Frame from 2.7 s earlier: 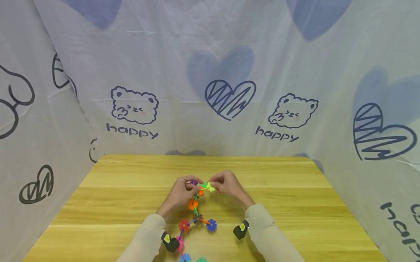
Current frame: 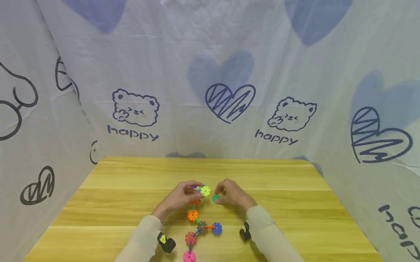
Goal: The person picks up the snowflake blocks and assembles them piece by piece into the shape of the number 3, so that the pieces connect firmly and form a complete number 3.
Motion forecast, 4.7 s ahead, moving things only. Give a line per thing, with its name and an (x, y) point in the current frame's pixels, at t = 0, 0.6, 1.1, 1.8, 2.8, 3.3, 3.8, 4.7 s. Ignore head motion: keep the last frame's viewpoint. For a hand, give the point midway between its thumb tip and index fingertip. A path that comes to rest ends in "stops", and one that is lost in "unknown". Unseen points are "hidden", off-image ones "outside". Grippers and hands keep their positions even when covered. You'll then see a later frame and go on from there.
dark green snowflake block: (216, 197) (214, 193) (211, 190) (209, 189) (206, 190) (201, 191) (192, 191) (192, 191)
left hand: (203, 187) (201, 187) (201, 186) (200, 185) (199, 187) (197, 188) (190, 187) (188, 184)
right hand: (213, 195) (211, 190) (209, 188) (208, 188) (205, 189) (201, 189) (203, 183) (202, 188)

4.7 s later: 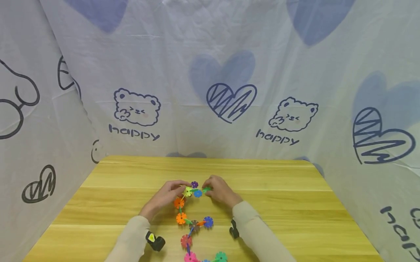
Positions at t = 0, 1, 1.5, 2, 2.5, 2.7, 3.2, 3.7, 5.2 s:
light green snowflake block: (207, 190) (209, 188) (205, 189) (203, 189) (203, 190) (202, 191) (201, 190) (200, 191) (195, 191)

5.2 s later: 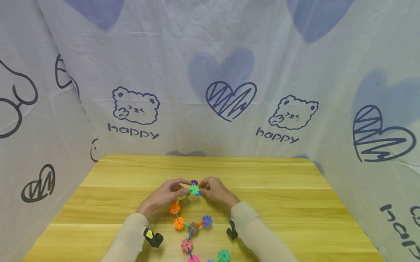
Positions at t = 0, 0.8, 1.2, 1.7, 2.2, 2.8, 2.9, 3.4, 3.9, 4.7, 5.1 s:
multicolored snowflake block assembly: (194, 227) (193, 229) (194, 227) (196, 225) (198, 226) (202, 223) (203, 222) (201, 225) (196, 226) (198, 226) (200, 224)
light green snowflake block: (194, 190) (195, 192) (195, 190) (194, 189) (195, 190) (193, 187) (192, 188) (189, 191) (183, 194) (185, 192) (186, 191)
purple snowflake block: (194, 183) (194, 183) (194, 183) (194, 183) (194, 183) (194, 183) (194, 183) (194, 183) (193, 182) (200, 186) (201, 191)
left hand: (190, 184) (192, 186) (192, 185) (192, 183) (193, 185) (192, 183) (191, 183) (187, 186) (182, 189) (186, 187) (187, 186)

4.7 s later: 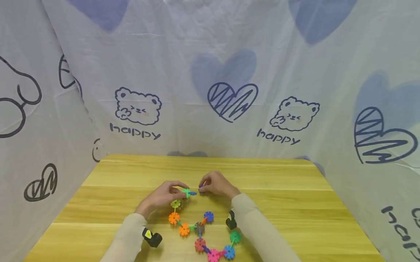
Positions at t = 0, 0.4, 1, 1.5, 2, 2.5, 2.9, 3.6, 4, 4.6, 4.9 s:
multicolored snowflake block assembly: (199, 227) (201, 225) (203, 223) (208, 222) (204, 217) (203, 206) (202, 200) (205, 185) (207, 184) (209, 190) (211, 196)
dark green snowflake block: hidden hidden hidden hidden hidden hidden hidden (172, 179) (178, 174) (187, 166) (196, 170)
light green snowflake block: (186, 193) (188, 192) (190, 191) (194, 191) (187, 187) (182, 181) (176, 179) (174, 178) (173, 177) (181, 168) (191, 171)
blue snowflake block: (192, 194) (193, 192) (196, 191) (199, 190) (193, 186) (187, 178) (181, 176) (178, 185) (173, 184) hidden hidden
purple snowflake block: (201, 187) (203, 192) (202, 191) (205, 191) (199, 185) (193, 176) (186, 174) (181, 187) (175, 190) (178, 180) (184, 179)
left hand: (187, 188) (188, 187) (189, 186) (193, 184) (187, 182) (181, 176) (176, 174) (176, 176) (177, 170) (188, 164) (193, 168)
right hand: (198, 186) (200, 186) (200, 185) (202, 185) (209, 180) (218, 200) (221, 211) (226, 185) (228, 185) (227, 195) (225, 204)

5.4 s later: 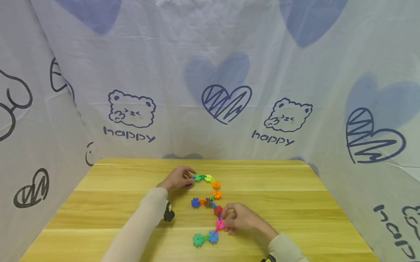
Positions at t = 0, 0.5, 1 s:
right hand: (220, 216) (215, 218) (215, 226)

